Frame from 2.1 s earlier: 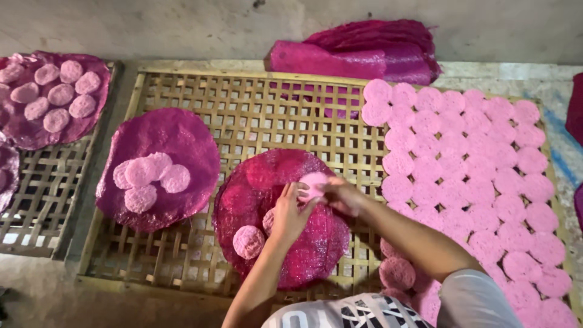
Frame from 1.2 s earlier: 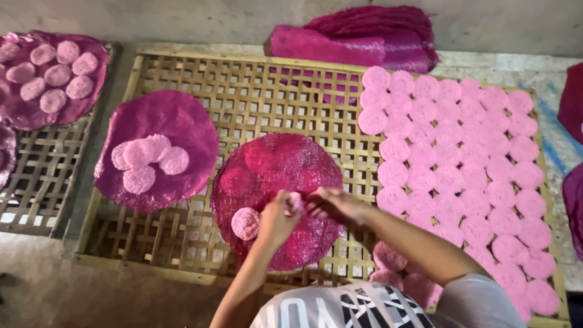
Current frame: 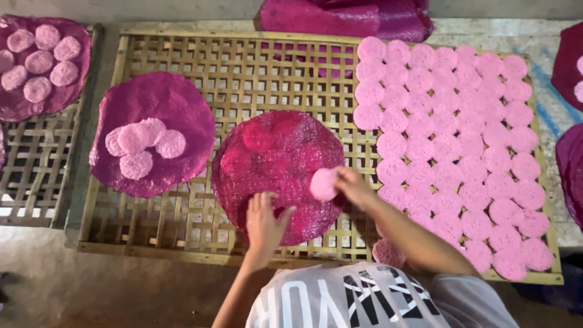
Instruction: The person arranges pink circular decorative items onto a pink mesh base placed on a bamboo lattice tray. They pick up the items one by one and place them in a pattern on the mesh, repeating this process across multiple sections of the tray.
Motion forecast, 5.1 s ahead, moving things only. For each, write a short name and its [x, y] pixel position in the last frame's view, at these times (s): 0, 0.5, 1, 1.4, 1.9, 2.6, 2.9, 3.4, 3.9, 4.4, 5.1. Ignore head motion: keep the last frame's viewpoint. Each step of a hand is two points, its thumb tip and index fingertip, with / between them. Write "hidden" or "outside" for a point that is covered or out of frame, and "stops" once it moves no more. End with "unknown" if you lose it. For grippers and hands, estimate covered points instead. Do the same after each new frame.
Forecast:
round crimson mesh sheet: [279, 178] [279, 178] [269, 179] [538, 130] outside [527, 174] stops
pink disc: [324, 184] [362, 138] [358, 175] [358, 175] [358, 175] [351, 139] [338, 148] [347, 136] stops
pink disc: hidden hidden hidden [263, 143] [263, 143] [263, 143] [263, 143] [314, 153] [347, 166] [349, 159] [349, 159]
pink disc: hidden hidden hidden [283, 164] [283, 164] [283, 164] [283, 164] [283, 164] [283, 164] [336, 192] [352, 186]
pink disc: hidden hidden hidden [294, 195] [294, 195] [294, 195] [294, 195] [294, 195] [294, 195] [308, 182] [329, 221]
pink disc: hidden hidden hidden [276, 230] [276, 230] [276, 230] [276, 230] [276, 230] [276, 230] [276, 230] [289, 219]
left hand: [295, 207]/[277, 197] [281, 214]/[269, 200] [281, 218]/[269, 204] [283, 216]/[271, 202] [276, 213]/[262, 199] [247, 205]/[238, 193] [269, 146]/[260, 132] [315, 165]/[310, 148] [298, 155]/[290, 142] [314, 184]/[313, 168] [302, 223]/[307, 204]
right hand: [330, 181]/[326, 177] [369, 130]/[372, 121] [328, 138]/[332, 137] outside outside [361, 129]/[367, 124] [349, 142]/[360, 128] [324, 156]/[319, 152] [357, 160]/[364, 153] [344, 192]/[348, 179] [337, 218]/[334, 208]

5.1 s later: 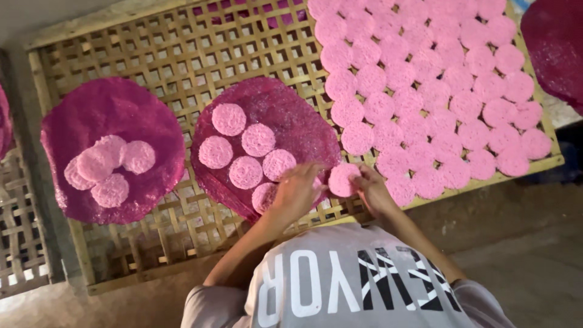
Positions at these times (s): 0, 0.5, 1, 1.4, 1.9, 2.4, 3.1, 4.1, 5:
round dark magenta mesh sheet: [266, 149] [266, 149] [266, 149] [266, 149] [266, 149] [266, 149] [266, 149] [266, 149] [256, 125]
pink disc: [344, 179] [371, 165] [371, 152] [371, 144] stops
pink disc: [314, 189] [314, 190] [369, 192] [371, 187] [373, 168] stops
pink disc: [258, 139] [258, 139] [267, 130] [267, 131] [328, 112] outside outside stops
pink disc: [229, 119] [229, 119] [229, 119] [229, 119] [229, 119] [248, 70] [285, 22] [302, 0] [302, 0]
pink disc: [279, 165] [279, 165] [279, 165] [279, 165] [279, 165] [279, 165] [269, 78] [297, 54] [308, 23]
pink disc: [215, 152] [215, 152] [215, 152] [215, 152] [215, 152] [215, 152] [215, 152] [217, 119] [258, 103]
left hand: [322, 189]/[322, 169] [311, 190]/[310, 180] [284, 156]/[277, 133] [281, 154]/[280, 143] [281, 132]/[266, 114] [249, 103]/[232, 96] [275, 93]/[260, 81] [239, 130]/[220, 123] [210, 146]/[203, 131]
right hand: [353, 174]/[347, 165] [371, 172]/[377, 158] [378, 195]/[382, 185] [363, 182]/[370, 168] [334, 108]/[331, 105] outside [292, 35]/[287, 26] [305, 57]/[299, 50] [270, 104]/[268, 93]

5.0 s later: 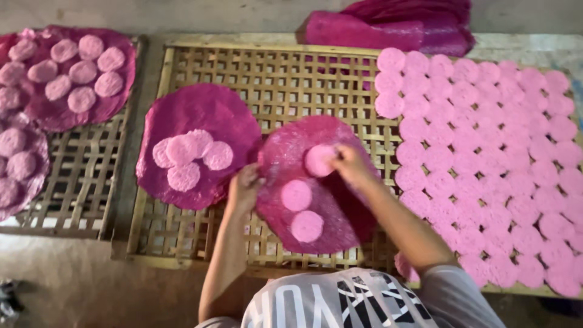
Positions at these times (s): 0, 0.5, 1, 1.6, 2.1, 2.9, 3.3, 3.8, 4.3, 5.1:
round dark magenta mesh sheet: [316, 184] [298, 182] [298, 182] [298, 182] [298, 182] [298, 182] [345, 183] outside outside outside
round purple-pink mesh sheet: [199, 146] [199, 146] [199, 146] [199, 146] [199, 146] [199, 146] [199, 146] [199, 146] [199, 146] [298, 202]
pink disc: [321, 160] [389, 130] stops
pink disc: [296, 195] [274, 191] [300, 207] [384, 151] [399, 156] stops
pink disc: [307, 226] [307, 226] [307, 226] [304, 228] [339, 215] [401, 182] stops
pink disc: [182, 149] [182, 149] [182, 149] [182, 149] [182, 149] [182, 149] [182, 149] [182, 149] [182, 149] [281, 203]
left hand: [261, 182]/[260, 165] [270, 193]/[264, 174] [308, 218]/[298, 204] [297, 229]/[296, 220] [313, 223]/[307, 209] [302, 235]/[300, 218] [312, 228]/[306, 210] [359, 235]/[350, 220] [283, 202]/[271, 185] [282, 203]/[277, 186]
right hand: [327, 160]/[328, 149] [397, 128]/[400, 115] [308, 199]/[302, 205] [387, 148]/[394, 135] [344, 210]/[341, 206] [353, 173]/[363, 165] [413, 166]/[414, 165] outside outside [359, 220]/[360, 211]

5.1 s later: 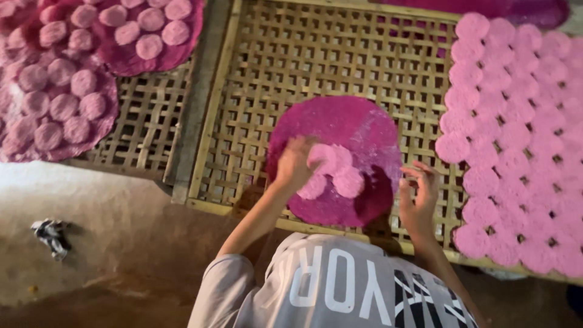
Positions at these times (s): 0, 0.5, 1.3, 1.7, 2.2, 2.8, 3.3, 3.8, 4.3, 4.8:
pink disc: [321, 159] [326, 156] [451, 168] [492, 175] stops
pink disc: [338, 159] [338, 159] [333, 173] [394, 197] [466, 208] [489, 202] stops
pink disc: [348, 182] [348, 182] [348, 182] [354, 190] [360, 198] [402, 219] [445, 227] hidden hidden hidden
pink disc: [209, 98] [209, 98] [209, 98] [209, 98] [209, 98] [209, 98] [314, 159] [372, 161] [438, 6] [442, 12]
pink disc: [312, 186] [312, 186] [312, 186] [312, 186] [312, 186] [312, 186] [312, 186] [316, 183] [321, 180] [320, 130]
left hand: [320, 160]/[316, 143] [327, 165]/[327, 155] [326, 168]/[330, 157] [380, 206]/[385, 186] [352, 202]/[354, 180] [384, 211]/[381, 190] [311, 161]/[307, 144] [341, 177]/[333, 153] [313, 183]/[307, 172] [322, 139]/[315, 135]
right hand: [402, 178]/[403, 170] [352, 186]/[358, 168] [436, 172]/[455, 160] [396, 200]/[375, 192] [443, 210]/[456, 197] [409, 228]/[406, 221] [453, 233]/[467, 226] [383, 164]/[379, 156] [442, 16]/[444, 3] [383, 59]/[378, 63]

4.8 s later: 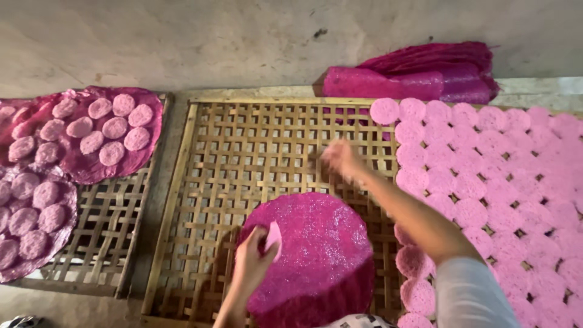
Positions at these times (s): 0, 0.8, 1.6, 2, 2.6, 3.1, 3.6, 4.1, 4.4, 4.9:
round purple-pink mesh sheet: [305, 261] [305, 261] [325, 243] outside outside hidden hidden hidden hidden hidden
stack of mesh sheets with pink discs: hidden hidden hidden hidden hidden hidden [53, 216] [53, 216] [31, 229] [33, 227]
pink disc: [272, 241] [382, 134] [369, 181] [369, 181] [369, 181] hidden hidden hidden hidden hidden
left hand: [279, 244]/[273, 238] [261, 272]/[253, 260] [265, 276]/[259, 261] [285, 285]/[277, 272] outside/[279, 320] outside outside outside outside outside
right hand: [334, 156]/[330, 159] [388, 130]/[394, 115] [382, 194]/[383, 184] outside outside [238, 276]/[243, 257] [202, 215]/[215, 207] [62, 214]/[61, 206] [81, 208]/[85, 198] [62, 208]/[63, 207]

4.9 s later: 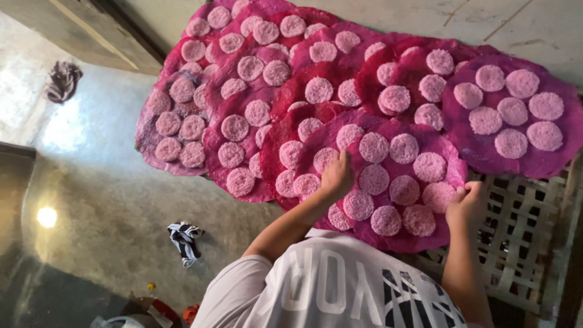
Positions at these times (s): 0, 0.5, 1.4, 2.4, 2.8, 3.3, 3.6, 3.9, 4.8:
stack of mesh sheets with pink discs: [392, 182] [351, 169] [304, 166] [238, 143] [220, 149] [217, 147] [220, 148] [224, 146] [198, 156]
left hand: [352, 166]/[348, 151] [300, 159]/[296, 138] [249, 143]/[247, 131] [189, 129]/[185, 113] [175, 136]/[167, 127] [170, 129]/[163, 117] [171, 127]/[167, 118] [172, 124]/[165, 111] [153, 123]/[157, 120]
right hand: [458, 185]/[465, 186] [406, 173]/[419, 166] [359, 176]/[366, 176] [290, 157]/[292, 155] [271, 162]/[287, 151] [246, 180]/[253, 176] [245, 183]/[250, 182] [251, 186]/[258, 186] [239, 177]/[250, 169]

